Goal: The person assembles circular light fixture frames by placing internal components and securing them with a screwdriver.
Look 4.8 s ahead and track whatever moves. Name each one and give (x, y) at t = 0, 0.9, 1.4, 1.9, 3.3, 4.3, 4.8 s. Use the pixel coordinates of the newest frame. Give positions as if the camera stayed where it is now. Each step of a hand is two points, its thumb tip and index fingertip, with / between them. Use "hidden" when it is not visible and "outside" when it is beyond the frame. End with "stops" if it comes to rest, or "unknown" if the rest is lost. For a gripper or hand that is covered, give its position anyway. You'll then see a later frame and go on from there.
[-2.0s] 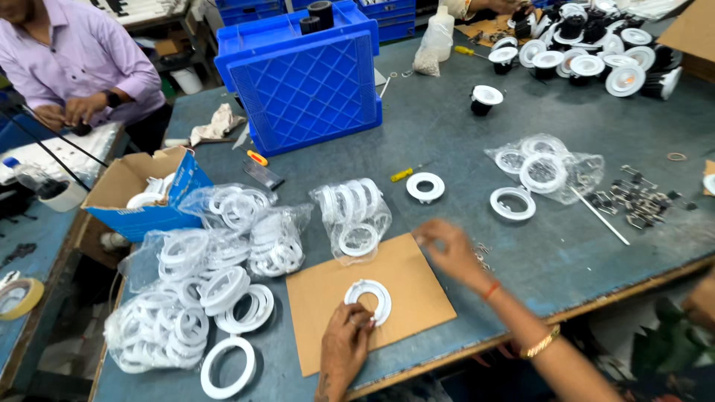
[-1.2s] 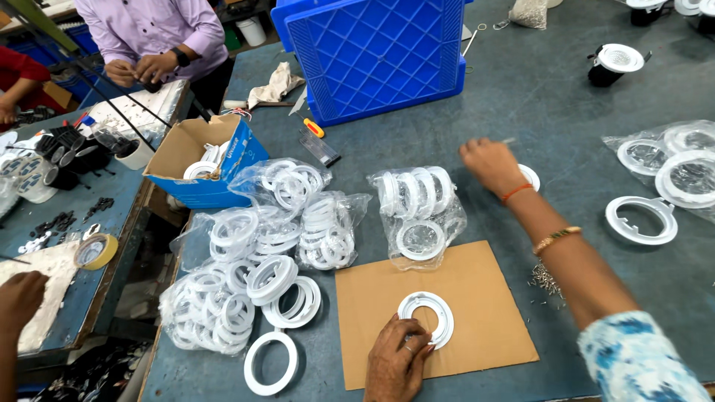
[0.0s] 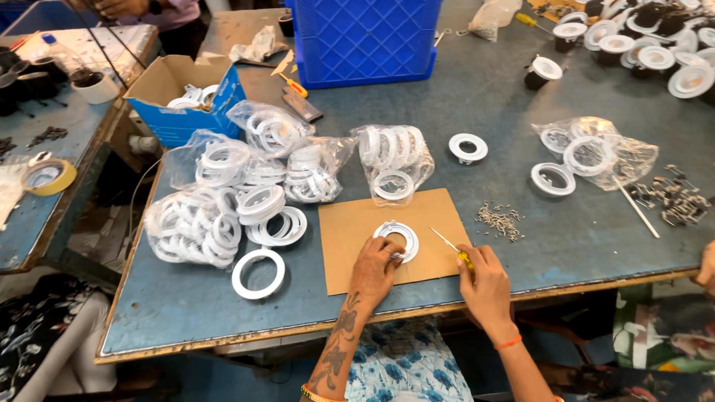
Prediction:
yellow-handled screwdriver: (456, 250) (530, 241) (535, 247) (530, 253) (401, 277) (423, 284) (566, 225)
left hand: (398, 260)/(401, 253) (466, 218)/(477, 212) (477, 219)/(483, 216) (474, 218)/(472, 205) (357, 245)/(361, 253) (383, 262)/(381, 255) (426, 229)/(424, 222)
right hand: (460, 261)/(459, 247) (522, 254)/(519, 246) (522, 258)/(521, 249) (518, 257)/(518, 250) (400, 282)/(395, 269) (425, 286)/(410, 277) (556, 230)/(553, 219)

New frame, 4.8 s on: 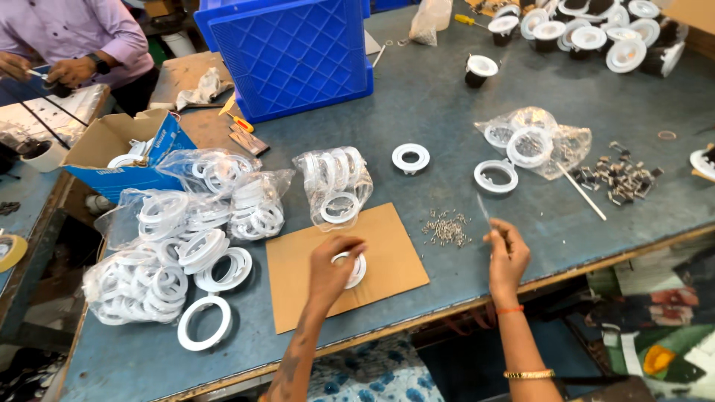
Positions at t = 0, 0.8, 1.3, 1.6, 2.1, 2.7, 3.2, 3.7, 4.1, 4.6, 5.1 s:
yellow-handled screwdriver: (492, 226) (487, 219) (485, 221) (485, 223) (486, 224) (349, 284) (349, 288) (349, 290) (349, 289) (352, 289) (376, 284)
left hand: (361, 249)/(360, 243) (457, 204)/(454, 200) (457, 204)/(449, 197) (441, 195)/(435, 194) (313, 263)/(313, 258) (302, 262)/(316, 273) (306, 261)/(318, 273) (306, 261)/(319, 277) (301, 262)/(318, 271) (302, 262)/(319, 276) (317, 265)/(310, 267)
right hand: (493, 229)/(489, 218) (490, 226)/(486, 218) (488, 227)/(485, 218) (490, 229)/(485, 219) (489, 228)/(485, 222) (350, 285)/(344, 277) (352, 291)/(345, 283) (352, 293)/(344, 287) (352, 293)/(344, 286) (354, 293)/(346, 285) (384, 282)/(371, 274)

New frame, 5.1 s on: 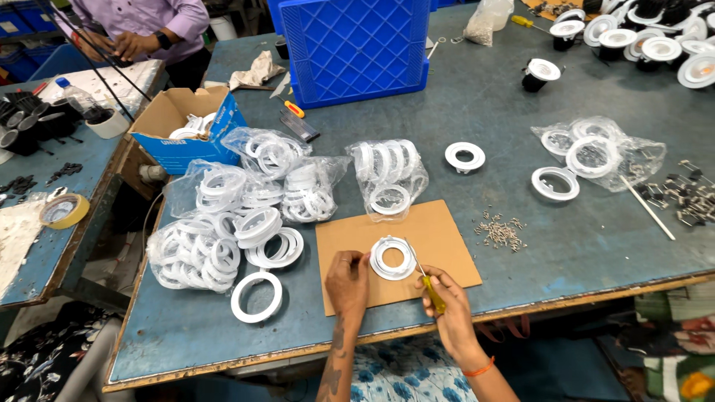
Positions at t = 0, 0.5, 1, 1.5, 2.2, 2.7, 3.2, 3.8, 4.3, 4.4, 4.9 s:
yellow-handled screwdriver: (426, 280) (398, 307) (436, 312) (433, 305) (433, 328) (438, 330) (448, 349) (459, 365) (555, 319) (560, 320) (551, 311)
left hand: (368, 255)/(360, 256) (378, 278)/(388, 277) (382, 295)/(391, 283) (403, 324)/(415, 306) (413, 351)/(422, 297) (399, 349)/(408, 343) (417, 356)/(418, 354) (424, 367)/(430, 362) (486, 249)/(486, 245) (493, 251)/(491, 248) (501, 242)/(494, 235)
right hand: (434, 279)/(420, 270) (408, 309)/(389, 310) (441, 325)/(431, 305) (444, 304)/(437, 296) (439, 306)/(437, 318) (441, 329)/(441, 328) (456, 335)/(448, 357) (459, 375)/(465, 370) (559, 326)/(541, 311) (564, 325)/(547, 313) (553, 320)/(539, 306)

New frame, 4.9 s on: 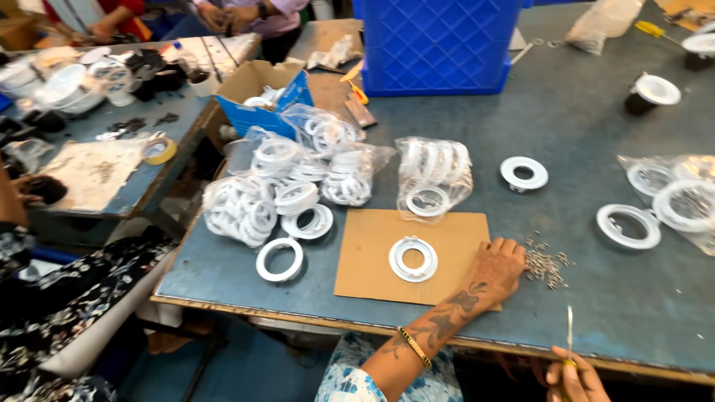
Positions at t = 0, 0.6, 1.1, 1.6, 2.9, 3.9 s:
yellow-handled screwdriver: (570, 357) (483, 325) (413, 283) (393, 281) (437, 323) (435, 321)
small metal screw: hidden (425, 246) (382, 249) (368, 255) (420, 292) (416, 283)
left hand: (526, 268)/(520, 258) (420, 244)/(419, 240) (376, 244)/(380, 237) (371, 248)/(369, 232) (408, 283)/(412, 270) (411, 286)/(418, 273)
right hand: (570, 368)/(558, 349) (480, 337)/(481, 317) (413, 293)/(408, 268) (401, 298)/(393, 273) (438, 340)/(439, 319) (437, 336)/(436, 314)

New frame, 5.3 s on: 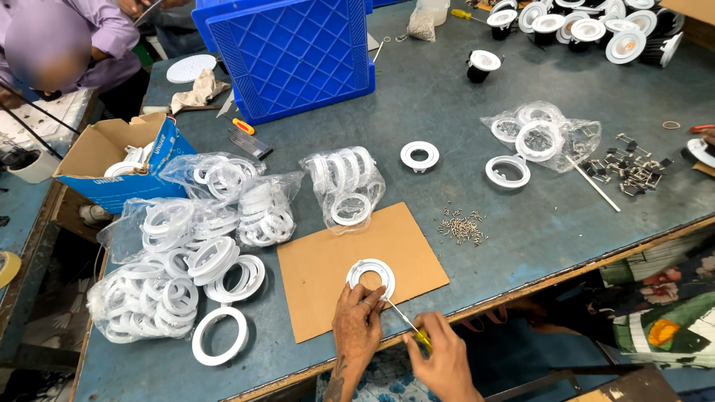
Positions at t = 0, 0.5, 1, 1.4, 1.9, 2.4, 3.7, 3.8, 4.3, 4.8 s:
right hand: (411, 336)/(419, 325) (414, 334)/(419, 324) (410, 340)/(417, 327) (421, 327)/(417, 313) (414, 332)/(413, 320) (416, 331)/(416, 320) (419, 337)/(409, 317) (417, 340)/(405, 318) (417, 331)/(414, 316) (420, 328)/(422, 320)

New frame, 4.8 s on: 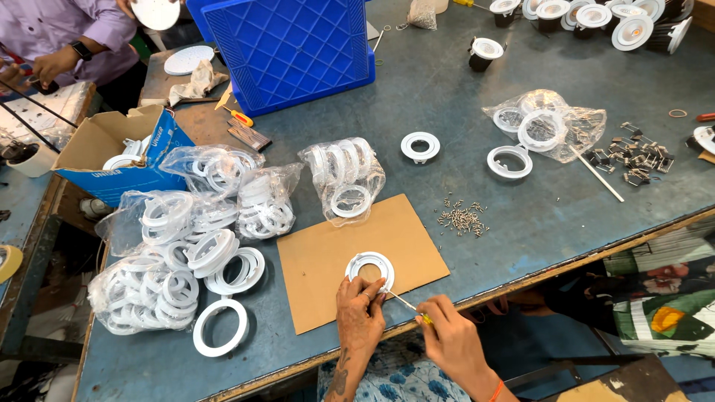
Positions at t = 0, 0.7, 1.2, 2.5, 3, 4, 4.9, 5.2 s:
yellow-handled screwdriver: (420, 314) (418, 311) (417, 312) (413, 324) (415, 325) (418, 330) (417, 334) (402, 306)
right hand: (420, 319)/(422, 311) (419, 323)/(418, 310) (418, 321)/(419, 310) (418, 335)/(416, 323) (416, 339)/(419, 323) (415, 335)/(415, 328) (415, 341)/(419, 331) (405, 323)/(402, 307)

